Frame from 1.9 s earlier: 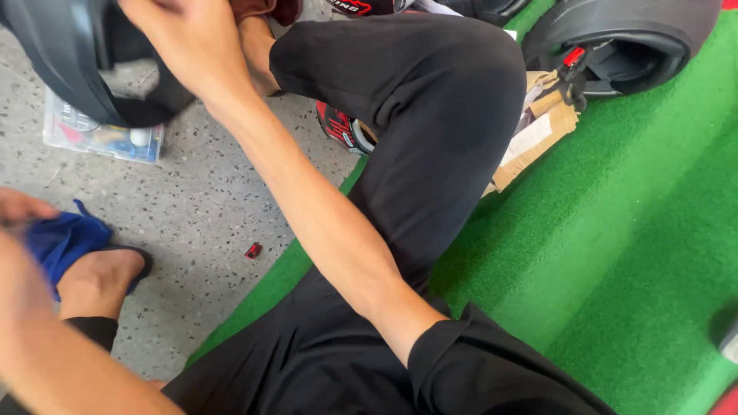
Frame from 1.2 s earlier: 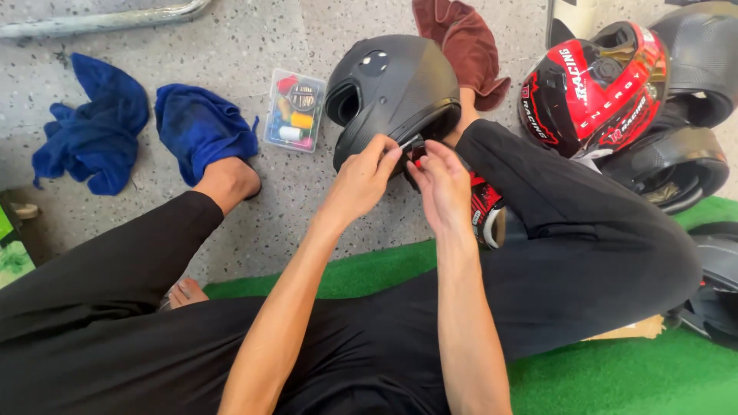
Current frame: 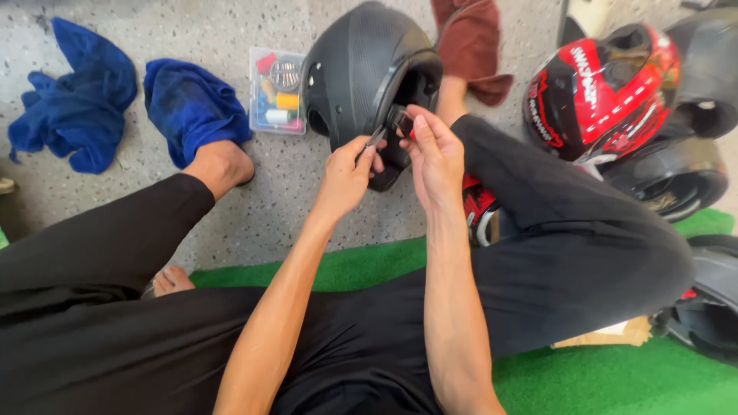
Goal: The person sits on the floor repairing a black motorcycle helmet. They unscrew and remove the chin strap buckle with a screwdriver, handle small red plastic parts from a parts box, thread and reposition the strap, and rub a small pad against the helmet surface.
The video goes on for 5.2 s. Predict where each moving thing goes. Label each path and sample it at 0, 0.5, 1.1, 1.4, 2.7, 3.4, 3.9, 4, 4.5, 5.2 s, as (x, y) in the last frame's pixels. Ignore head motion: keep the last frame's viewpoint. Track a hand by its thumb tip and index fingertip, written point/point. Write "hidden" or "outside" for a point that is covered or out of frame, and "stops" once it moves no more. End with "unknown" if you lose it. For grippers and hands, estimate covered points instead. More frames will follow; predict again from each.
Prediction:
matte black full-face helmet: (371, 86) (365, 82) stops
left hand: (372, 147)/(383, 145) (375, 135)/(385, 154) (385, 141)/(397, 150) (385, 140)/(398, 148) (386, 150)/(380, 136) (388, 149)/(384, 141) (388, 147)/(384, 134) (388, 147)/(383, 133) (386, 145)/(384, 139) (390, 144)/(386, 142)
right hand: (421, 120)/(409, 108) (426, 124)/(409, 118) (423, 124)/(417, 108) (421, 125)/(420, 107) (411, 132)/(421, 106) (414, 131)/(422, 111) (411, 136)/(423, 111) stops

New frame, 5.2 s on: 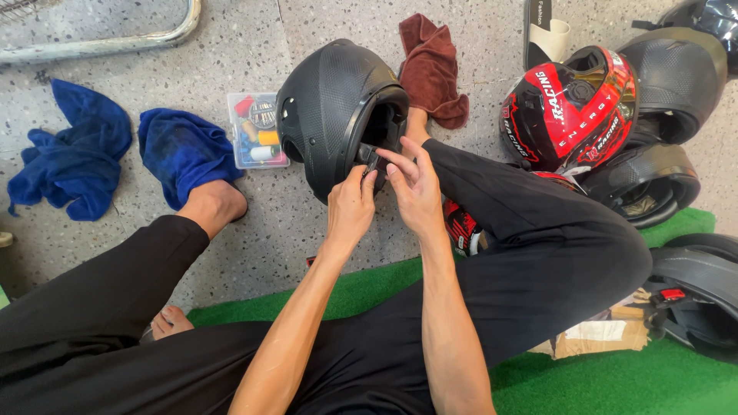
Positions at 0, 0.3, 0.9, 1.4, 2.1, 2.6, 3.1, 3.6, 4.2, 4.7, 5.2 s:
right hand: (391, 167)/(400, 141) (391, 165)/(402, 137) (392, 166)/(406, 136) (387, 169)/(406, 138) (388, 168)/(408, 136) (385, 179)/(391, 153) (383, 168)/(382, 157) (381, 170)/(380, 163) (381, 170)/(380, 162) (377, 173)/(377, 164) (377, 175)/(377, 167)

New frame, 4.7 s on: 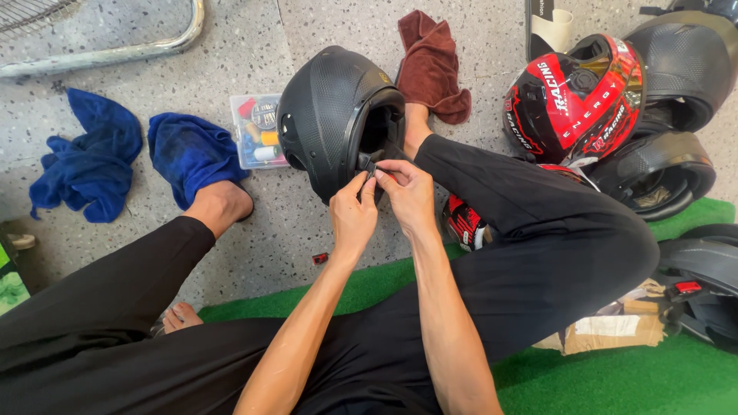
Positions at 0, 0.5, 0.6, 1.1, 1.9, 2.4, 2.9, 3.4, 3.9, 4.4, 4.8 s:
matte black full-face helmet: (340, 122) (340, 122) (341, 122) (341, 123) (341, 135) (342, 133) (341, 134) (337, 144) stops
small metal snips: (370, 174) (371, 173) (371, 173) (372, 172) (336, 192) (365, 185) (366, 189) (377, 183) (381, 186) stops
red and black strap buckle: (378, 169) (380, 169) (380, 169) (380, 170) (387, 172) (386, 176) (393, 177) (392, 174) (392, 173) (393, 174) (408, 171)
left hand: (370, 177)/(368, 170) (371, 178)/(369, 174) (371, 177)/(369, 173) (372, 177)/(370, 172) (352, 185)/(350, 192) (370, 185)/(369, 157) (372, 191)/(368, 185) (378, 190)/(384, 198) (380, 195)/(385, 198) (380, 187)/(386, 191) (380, 189)/(388, 193)
right hand: (377, 173)/(377, 165) (378, 175)/(378, 167) (378, 174)/(378, 166) (378, 175)/(379, 166) (390, 171)/(387, 163) (388, 175)/(383, 168) (396, 174)/(391, 166) (399, 171)/(392, 164) (399, 171)/(392, 164) (399, 172)/(391, 165) (415, 166)/(408, 161)

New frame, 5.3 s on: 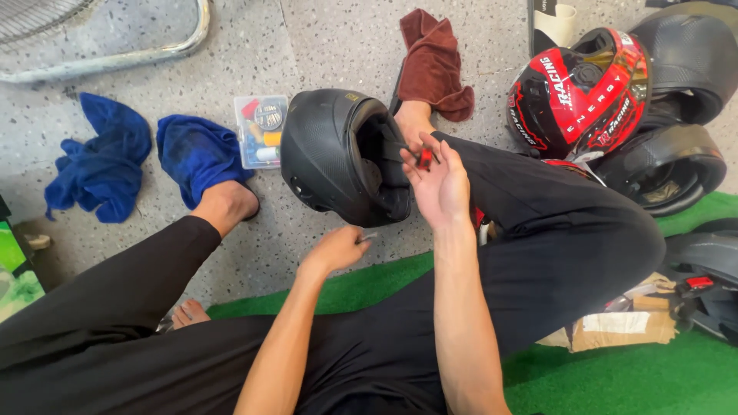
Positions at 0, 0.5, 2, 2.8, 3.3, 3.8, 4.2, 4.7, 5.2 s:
small metal snips: (367, 237) hidden hidden (339, 241) stops
red and black strap buckle: (424, 158) (397, 162) (381, 192) (354, 190) (319, 154) (278, 113) (242, 76) stops
red and black strap buckle: hidden hidden hidden hidden hidden (561, 326) (617, 317) (651, 281) (420, 161)
left hand: (366, 241)/(357, 241) (339, 234)/(337, 227) (358, 207)/(373, 186) (353, 179)/(372, 180) unknown
right hand: (443, 143)/(424, 136) (402, 152)/(399, 149) (366, 206)/(374, 193) (389, 171)/(387, 166) (711, 346)/(718, 337) (579, 327)/(600, 319) (621, 320)/(632, 328) (670, 283)/(651, 272) (403, 168)/(404, 162)

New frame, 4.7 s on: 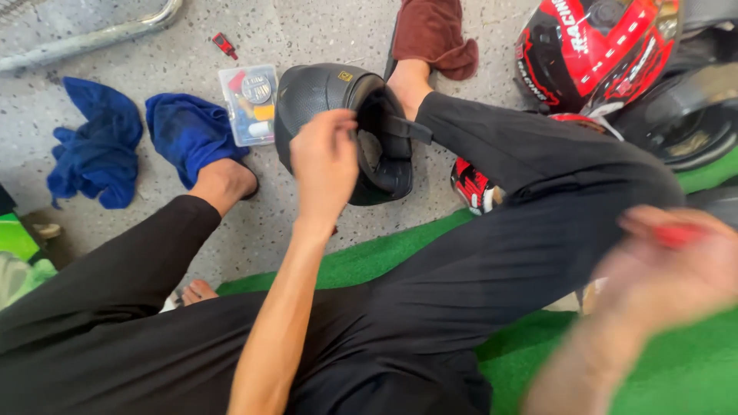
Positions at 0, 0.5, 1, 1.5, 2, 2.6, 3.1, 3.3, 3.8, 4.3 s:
matte black full-face helmet: (344, 133) (344, 133) (344, 133) (344, 133) (344, 133) (352, 133) (352, 107) (368, 61) (350, 77) (350, 77)
red and black strap buckle: (677, 234) (424, 127) (378, 172) (337, 212) stops
thin metal needle: hidden hidden hidden hidden (624, 325) hidden hidden hidden hidden (349, 164)
left hand: (341, 130)/(344, 113) (390, 130)/(397, 123) (344, 142)/(346, 137) (349, 143)/(354, 138) (344, 138)/(352, 130) (370, 154)/(298, 127) (328, 70)/(280, 41) (321, 29)/(301, 6) (383, 192)/(383, 176) (323, 181)/(304, 155)
right hand: (694, 231)/(674, 221) (399, 132)/(399, 125) (386, 147)/(393, 147) (609, 215)/(616, 205) (613, 320)/(621, 319) (622, 305)/(623, 305) (678, 347)/(685, 346) (733, 337)/(728, 331) (398, 146)/(396, 143) (362, 161)/(364, 156)

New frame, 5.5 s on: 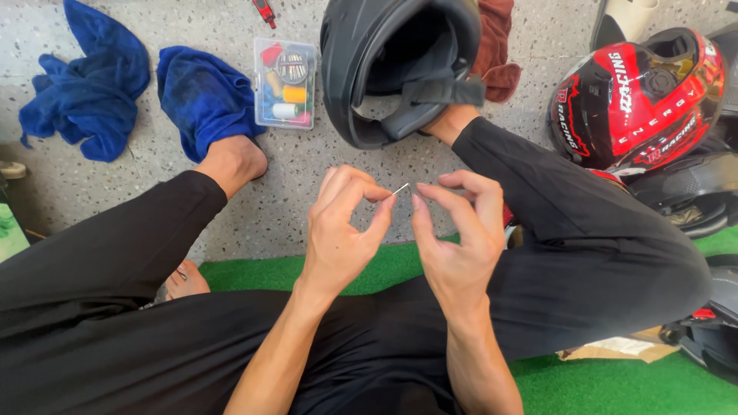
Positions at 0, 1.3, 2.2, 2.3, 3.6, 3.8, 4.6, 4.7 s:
thin metal needle: (400, 189) (393, 202) (221, 95) (234, 90) hidden hidden (200, 28) hidden
clear plastic sewing kit box: (285, 83) (285, 83) (279, 79) (283, 78) (280, 36) (276, 14) outside outside
left hand: (392, 201)/(383, 197) (386, 212)/(373, 213) (221, 98)/(231, 97) (230, 97)/(240, 95) (193, 80)/(198, 81) (186, 85)/(201, 88) (184, 33)/(206, 39) (177, 33)/(205, 44)
right hand: (417, 199)/(426, 186) (424, 198)/(430, 192) (284, 110)/(310, 77) (287, 106)/(314, 72) (297, 82)/(313, 78) (311, 64)/(321, 46) (260, 27)/outside (250, 14)/outside

